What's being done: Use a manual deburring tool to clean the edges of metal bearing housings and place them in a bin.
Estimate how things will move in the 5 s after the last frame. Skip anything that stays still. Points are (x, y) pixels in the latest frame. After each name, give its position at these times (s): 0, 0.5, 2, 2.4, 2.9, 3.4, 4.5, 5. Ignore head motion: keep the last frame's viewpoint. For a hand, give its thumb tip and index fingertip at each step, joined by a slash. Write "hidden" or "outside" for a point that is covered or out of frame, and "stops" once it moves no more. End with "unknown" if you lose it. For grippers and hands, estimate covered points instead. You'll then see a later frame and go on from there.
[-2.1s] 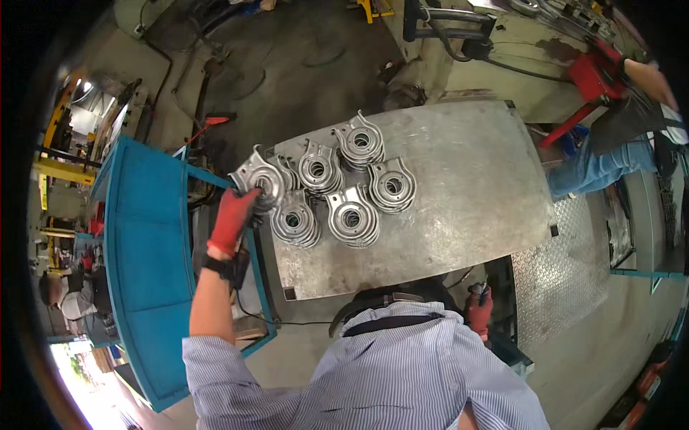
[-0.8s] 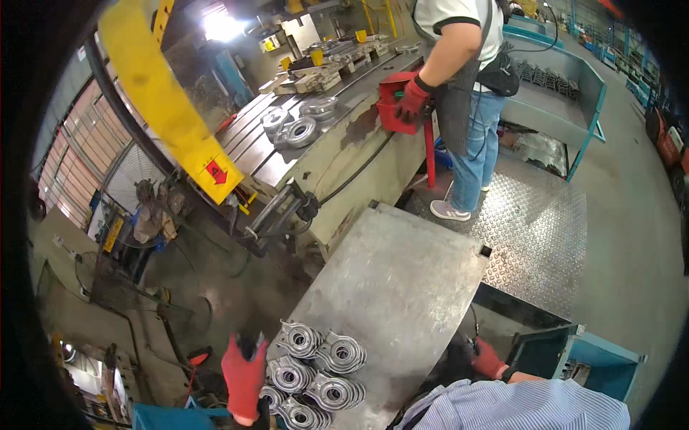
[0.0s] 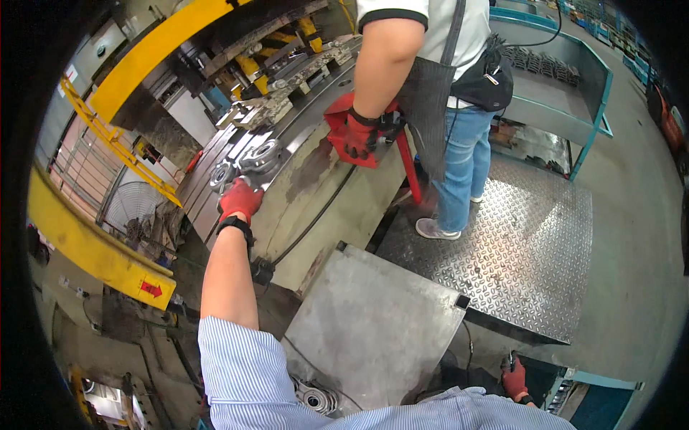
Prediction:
handheld deburring tool: (511, 361) (505, 363) (482, 371) (471, 384) (429, 413) (418, 407) stops
metal bearing housing: (243, 184) (242, 189) (401, 365) (398, 366) (391, 392) stops
left hand: (262, 190)/(238, 180) (259, 210)/(235, 179) (392, 376)/(379, 377) (385, 374)/(380, 375) (386, 402)/(389, 406) (389, 398)/(382, 405) stops
right hand: (507, 362)/(509, 363) (500, 366)/(505, 363) (478, 379)/(484, 365) (467, 391)/(467, 378) (429, 420)/(431, 409) (420, 415)/(422, 406) stops

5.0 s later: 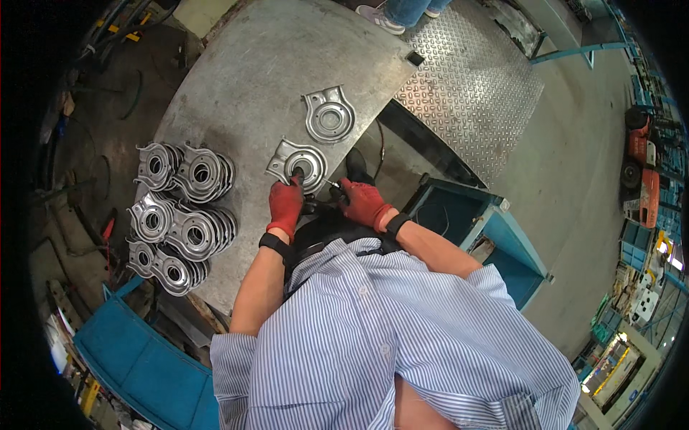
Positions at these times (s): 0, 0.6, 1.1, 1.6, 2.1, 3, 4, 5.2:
handheld deburring tool: (338, 190) (338, 191) (350, 179) (379, 165) (386, 162) (363, 171) stops
metal bearing housing: (300, 167) (300, 168) (298, 169) (196, 176) stops
metal bearing housing: (329, 117) (329, 117) (329, 117) (329, 117) (329, 117) (333, 141) stops
left hand: (298, 174)/(289, 190) (299, 173)/(290, 190) (292, 174)/(290, 186) (190, 189)/(182, 196) (305, 132)/(285, 134) (329, 147)/(305, 148) (327, 146)/(305, 147) (334, 146)/(311, 147)
right hand: (341, 204)/(342, 186) (339, 202)/(344, 188) (348, 191)/(352, 169) (374, 176)/(378, 159) (381, 173)/(387, 152) (363, 183)/(366, 166) (362, 184)/(368, 173) (364, 181)/(369, 164)

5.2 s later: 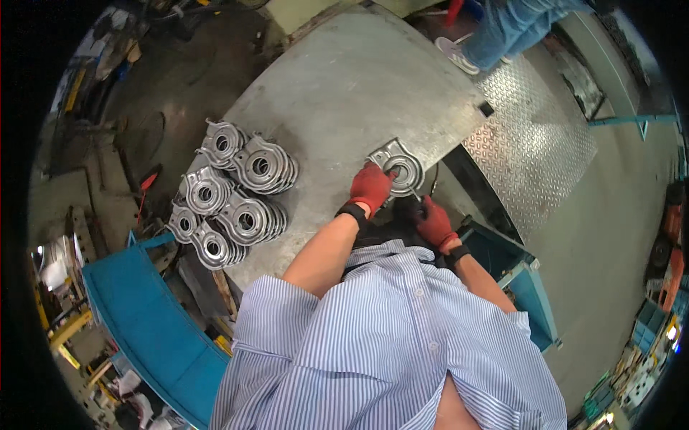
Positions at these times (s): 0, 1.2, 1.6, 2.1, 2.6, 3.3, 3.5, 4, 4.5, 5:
handheld deburring tool: (419, 204) (438, 203) (440, 204) (450, 202) (489, 204) (491, 203) (489, 200) (482, 200) (463, 207) (435, 203)
metal bearing housing: (397, 170) (173, 233) (179, 222) stops
metal bearing housing: hidden hidden hidden hidden hidden hidden outside (350, 82) (388, 133) (374, 143)
metal bearing housing: hidden hidden hidden hidden hidden hidden outside (355, 101) (389, 145) (389, 134)
left hand: (395, 175)/(373, 169) (170, 239)/(164, 240) (175, 230)/(166, 234) (160, 78)/(147, 70) unknown
right hand: (414, 213)/(423, 199) (426, 207)/(432, 197) (426, 207)/(431, 199) (441, 209)/(453, 196) (484, 205)/(491, 198) (486, 202)/(492, 197) (483, 199)/(488, 197) (476, 202)/(482, 197) (455, 211)/(467, 199) (429, 214)/(438, 194)

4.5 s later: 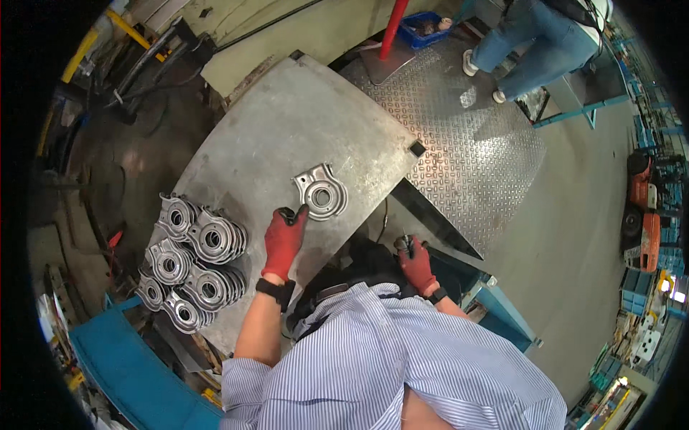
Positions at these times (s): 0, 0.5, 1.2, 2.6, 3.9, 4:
handheld deburring tool: (407, 245) (376, 250) (336, 263) (331, 263) (381, 249) (382, 248)
metal bearing housing: (321, 193) (309, 206) (302, 240) (303, 239) (230, 180) (230, 180)
left hand: (306, 212)/(292, 219) (301, 212)/(298, 221) (302, 242)/(295, 253) (300, 243)/(289, 250) (309, 203)/(294, 197) (309, 204)/(295, 197)
right hand: (399, 251)/(410, 236) (372, 261)/(378, 240) (339, 275)/(342, 258) (335, 278)/(338, 262) (376, 262)/(385, 242) (377, 261)/(385, 242)

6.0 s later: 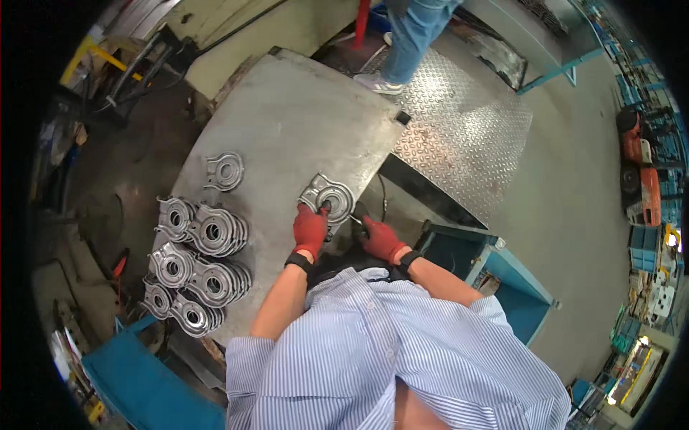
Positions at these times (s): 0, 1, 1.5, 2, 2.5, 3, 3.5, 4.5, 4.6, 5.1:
handheld deburring tool: (361, 225) (400, 203) (400, 200) (422, 194) (436, 201) (426, 202) (411, 211) (395, 212) (391, 215) (363, 245)
metal bearing housing: (329, 200) (225, 166) (209, 178) (207, 172) stops
metal bearing housing: hidden hidden outside outside outside (246, 25) (270, 89) (313, 176) (313, 177) (305, 227)
metal bearing housing: hidden hidden hidden hidden hidden hidden (275, 107) (318, 179) stops
left hand: (324, 207)/(303, 207) (246, 164)/(219, 166) (234, 168)/(213, 163) outside outside outside (238, 96)/(255, 91) (300, 179)/(290, 180) (299, 182)/(290, 182) (298, 240)/(294, 247)
right hand: (361, 236)/(365, 223) (395, 210)/(401, 195) (398, 208)/(404, 195) (417, 199)/(423, 191) (432, 211)/(438, 206) (420, 207)/(426, 202) (405, 217)/(411, 206) (392, 221)/(397, 203) (388, 225)/(393, 206) (362, 257)/(365, 234)

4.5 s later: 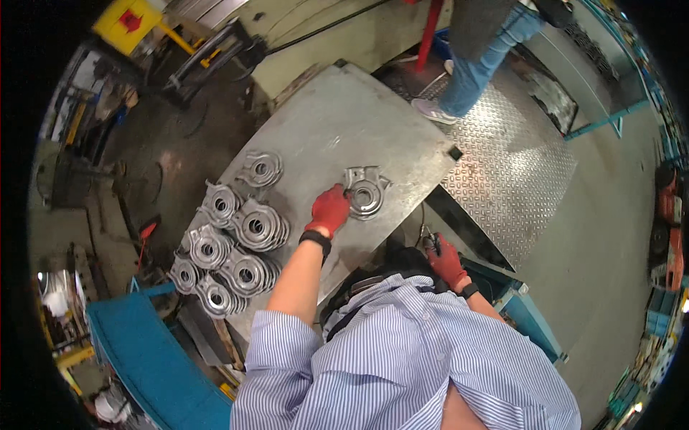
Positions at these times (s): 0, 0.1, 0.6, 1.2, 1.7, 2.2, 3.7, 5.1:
handheld deburring tool: (433, 242) (429, 244) (397, 267) (380, 262) (380, 263) (377, 263) (427, 247) (404, 259)
metal bearing housing: (363, 193) (363, 194) (346, 239) (349, 237) (348, 236) (349, 236) (309, 183) (289, 150)
metal bearing housing: (370, 197) (370, 197) (370, 197) (370, 197) (370, 197) (370, 197) (370, 197) (375, 230)
left hand: (350, 194)/(340, 192) (349, 196)/(340, 194) (337, 250)/(330, 255) (345, 244)/(332, 248) (343, 244)/(331, 247) (344, 244)/(331, 246) (300, 191)/(295, 198) (363, 231)/(346, 234)
right hand: (428, 250)/(436, 234) (424, 253)/(432, 236) (394, 279)/(400, 258) (378, 269)/(384, 260) (377, 273)/(383, 262) (374, 273)/(381, 260) (421, 254)/(429, 241) (401, 271)/(407, 257)

